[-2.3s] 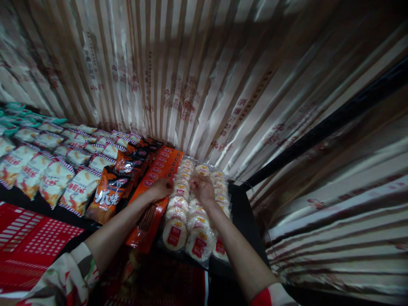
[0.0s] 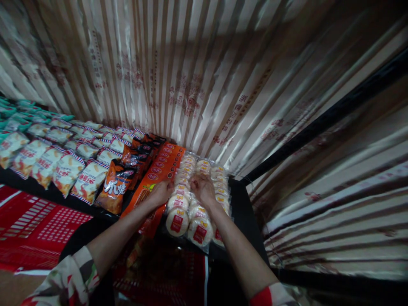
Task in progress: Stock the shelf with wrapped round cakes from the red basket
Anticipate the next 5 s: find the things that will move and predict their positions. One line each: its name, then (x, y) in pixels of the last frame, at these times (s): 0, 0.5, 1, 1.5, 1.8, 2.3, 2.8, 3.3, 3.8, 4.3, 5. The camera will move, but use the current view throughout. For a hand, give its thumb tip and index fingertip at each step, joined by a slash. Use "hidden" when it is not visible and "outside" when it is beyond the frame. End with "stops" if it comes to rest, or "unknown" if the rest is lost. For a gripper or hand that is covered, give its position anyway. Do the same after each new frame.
left hand: (172, 189)/(172, 190) (171, 189)/(172, 190) (170, 190)/(171, 189) (169, 195)/(170, 199) (168, 195)/(171, 199) (171, 207)/(171, 207) (168, 229)/(171, 225) (171, 220)/(173, 216) (170, 218)/(173, 217) (179, 214)/(180, 216) (201, 165)/(202, 167)
right hand: (192, 182)/(191, 184) (189, 188)/(188, 189) (187, 203)/(186, 204) (186, 203)/(185, 205) (183, 205)/(184, 204) (185, 209)/(187, 206) (184, 206)/(184, 207) (185, 198)/(185, 201) (184, 199)/(185, 200) (199, 193)/(194, 192) (222, 167)/(217, 166)

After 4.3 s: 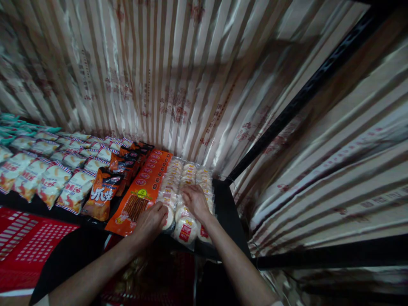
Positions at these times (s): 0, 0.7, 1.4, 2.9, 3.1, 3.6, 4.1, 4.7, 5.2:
left hand: (165, 215)/(166, 217) (186, 168)/(187, 170) (189, 162)/(189, 164) (188, 165)/(187, 166) (187, 164)/(187, 166) (188, 162)/(187, 163) (188, 163)/(186, 163) (187, 163)/(187, 164) (191, 171)/(191, 172)
right hand: (183, 194)/(180, 192) (206, 168)/(202, 168) (200, 165)/(198, 165) (198, 168)/(197, 169) (198, 168)/(197, 169) (198, 166)/(197, 167) (195, 172)/(196, 175) (196, 172)/(197, 173) (196, 170)/(197, 171)

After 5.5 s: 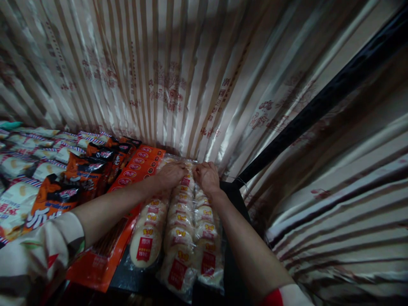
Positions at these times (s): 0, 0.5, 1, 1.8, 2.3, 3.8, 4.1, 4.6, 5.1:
left hand: (182, 176)/(185, 176) (181, 177)/(183, 177) (180, 177)/(182, 178) (180, 176)/(180, 175) (181, 176)/(181, 175) (185, 182)/(184, 183) (181, 192)/(183, 191) stops
right hand: (195, 170)/(196, 172) (192, 181)/(192, 184) (192, 184)/(192, 185) (194, 175)/(195, 178) (193, 189)/(192, 191) (194, 185)/(193, 186) (195, 184)/(192, 187) (194, 200)/(193, 201) (195, 196)/(193, 199)

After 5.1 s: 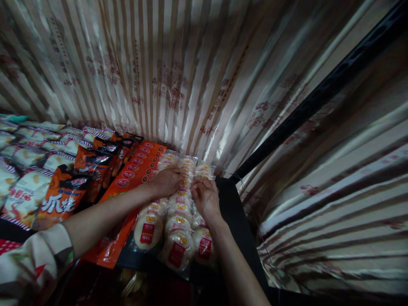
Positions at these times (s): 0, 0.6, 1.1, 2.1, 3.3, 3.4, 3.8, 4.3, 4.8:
left hand: (180, 183)/(183, 185) (182, 184)/(181, 185) (181, 190)/(183, 189) (179, 190)/(184, 189) (182, 199)/(184, 198) (182, 198)/(183, 199) (181, 198)/(183, 198) (180, 195)/(181, 198) (176, 214)/(176, 217)
right hand: (194, 188)/(192, 191) (195, 186)/(194, 188) (195, 186)/(194, 185) (191, 195)/(190, 199) (189, 212)/(190, 214) (189, 215)/(191, 217) (190, 212)/(190, 216) (191, 204)/(193, 209) (190, 203)/(191, 207)

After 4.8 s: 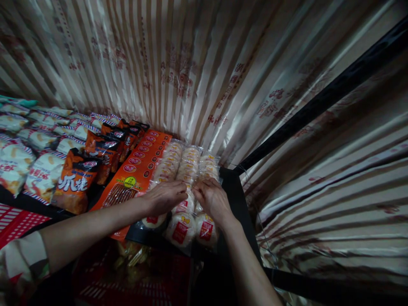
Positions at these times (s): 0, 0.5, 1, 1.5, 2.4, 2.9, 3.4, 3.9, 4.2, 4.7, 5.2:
wrapped round white cake: (181, 229) (181, 229) (181, 229) (179, 233) (185, 219) (180, 218) (182, 217) (183, 217) (183, 219) stops
left hand: (182, 199)/(181, 201) (182, 197)/(182, 200) (182, 198)/(181, 201) (181, 198)/(182, 199) (180, 200)/(182, 201) (180, 203)/(180, 200) (183, 224)/(185, 223) (180, 224)/(183, 223) (183, 220)/(184, 223) (197, 177)/(199, 178) (210, 167)/(210, 166)
right hand: (195, 190)/(196, 193) (197, 204)/(198, 208) (194, 215)/(193, 213) (192, 222)/(191, 219) (196, 204)/(196, 210) (191, 202)/(190, 205) (189, 200)/(188, 203) (194, 203)/(190, 197) (223, 188)/(217, 183) (226, 165)/(222, 164) (228, 157)/(217, 161)

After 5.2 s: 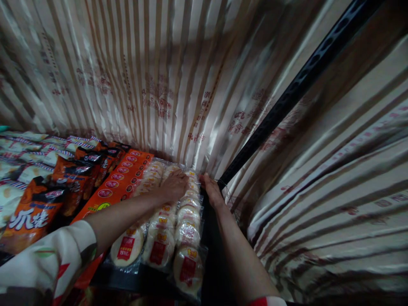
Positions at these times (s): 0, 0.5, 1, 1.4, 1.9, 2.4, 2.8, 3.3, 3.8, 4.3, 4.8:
left hand: (189, 184)/(190, 183) (187, 184)/(189, 182) (187, 184)/(187, 180) (186, 184)/(187, 180) (185, 185)/(186, 181) (185, 191)/(187, 188) (185, 193)/(187, 189) (185, 195)/(188, 189) (184, 195)/(188, 191) (185, 190)/(185, 191) (185, 186)/(185, 187)
right hand: (206, 173)/(197, 177) (203, 171)/(198, 174) (203, 175)/(201, 174) (197, 178)/(199, 180) (199, 177)/(199, 179) unknown

